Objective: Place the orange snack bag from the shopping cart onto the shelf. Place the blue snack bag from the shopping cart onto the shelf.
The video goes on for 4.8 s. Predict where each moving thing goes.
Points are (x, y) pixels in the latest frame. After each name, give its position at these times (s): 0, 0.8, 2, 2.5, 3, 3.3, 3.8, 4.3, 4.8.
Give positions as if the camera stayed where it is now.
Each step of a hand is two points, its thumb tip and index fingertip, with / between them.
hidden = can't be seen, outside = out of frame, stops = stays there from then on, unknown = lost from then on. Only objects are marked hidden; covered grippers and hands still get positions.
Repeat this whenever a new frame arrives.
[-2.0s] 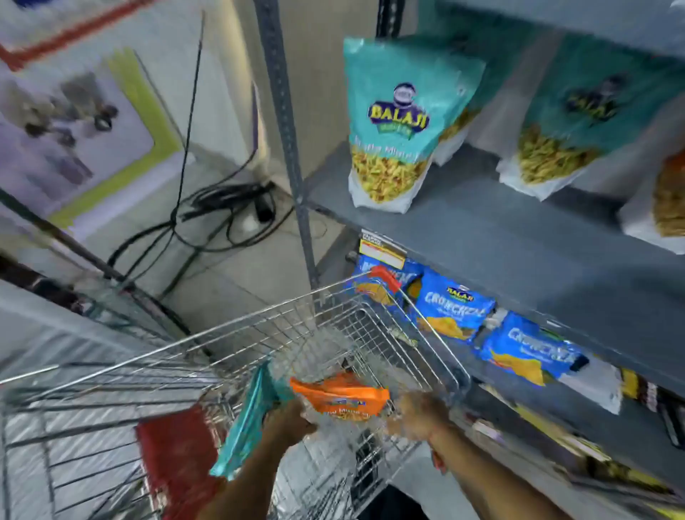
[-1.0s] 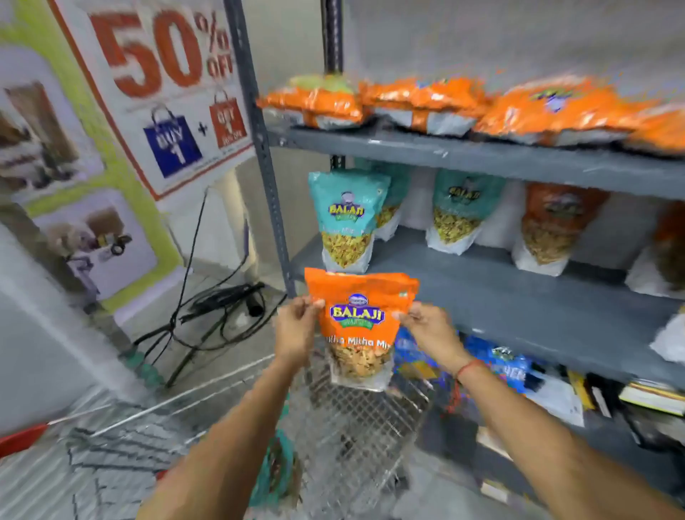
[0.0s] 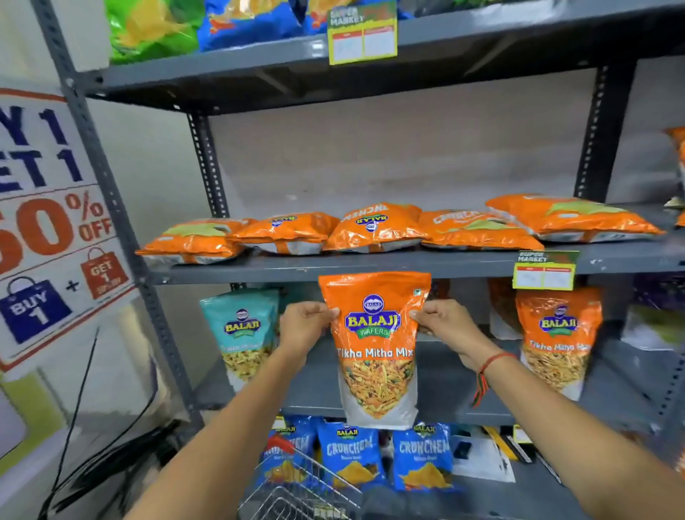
orange Balaji Tikha Mitha Mix bag: (376, 346) (438, 340) hidden hidden hidden (436, 338) stops
left hand: (338, 311)/(337, 319) (413, 317)/(413, 321) outside outside outside (166, 404)/(169, 404) (219, 215)/(218, 221) (249, 263)/(249, 265) (298, 321)/(299, 321)
right hand: (409, 312)/(410, 326) (464, 318)/(463, 328) outside outside (222, 518)/outside (258, 381)/(269, 398) (318, 221)/(324, 239) (328, 274)/(335, 292) (354, 325)/(358, 338)

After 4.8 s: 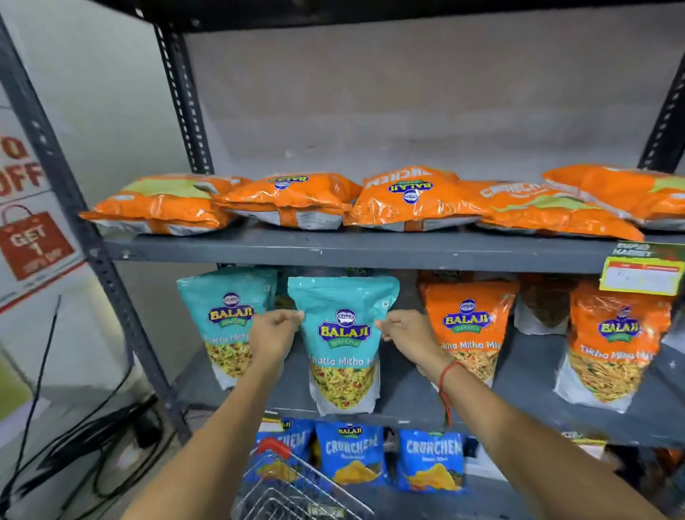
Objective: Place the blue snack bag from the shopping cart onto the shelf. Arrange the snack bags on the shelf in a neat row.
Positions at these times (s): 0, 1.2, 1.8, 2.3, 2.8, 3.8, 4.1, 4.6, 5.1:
orange Balaji Tikha Mitha Mix bag: (468, 330) (468, 330) (468, 330) (468, 330) (467, 339) (454, 343) stops
orange Balaji Tikha Mitha Mix bag: (612, 345) (612, 345) (612, 345) (612, 345) (612, 345) (612, 345) (598, 347) (587, 349) (587, 349)
left hand: (304, 314)/(305, 315) (346, 378)/(332, 362) (325, 389)/(306, 371) (435, 389)/(420, 376) (455, 384)/(438, 368) (587, 402)/(558, 377) (591, 393)/(571, 374) (540, 392)/(518, 377) (283, 436)/(271, 425)
right hand: (376, 322)/(381, 340) (367, 390)/(373, 369) (373, 417)/(398, 375) (478, 403)/(492, 378) (484, 389)/(486, 368) (624, 407)/(648, 390) (626, 400)/(627, 382) (608, 405)/(631, 404) (368, 437)/(377, 412)

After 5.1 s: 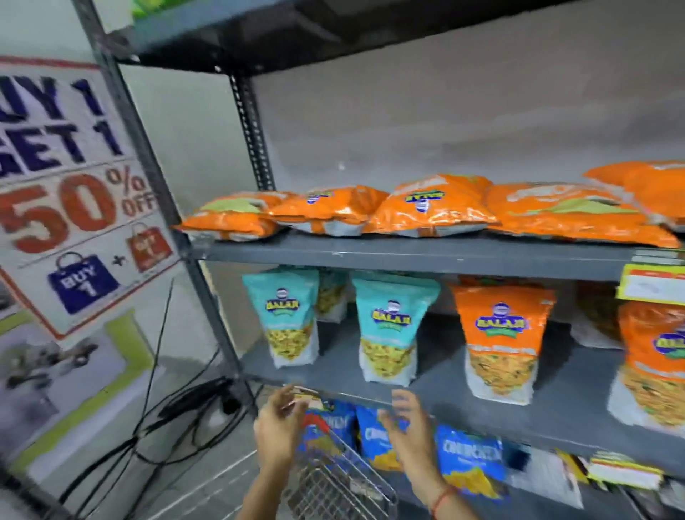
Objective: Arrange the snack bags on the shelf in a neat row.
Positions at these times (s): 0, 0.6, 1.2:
left hand: (308, 405)/(300, 396) (277, 357)/(263, 347) (279, 350)/(271, 341)
right hand: (378, 417)/(389, 398) (305, 361)/(322, 339) (299, 358)/(311, 341)

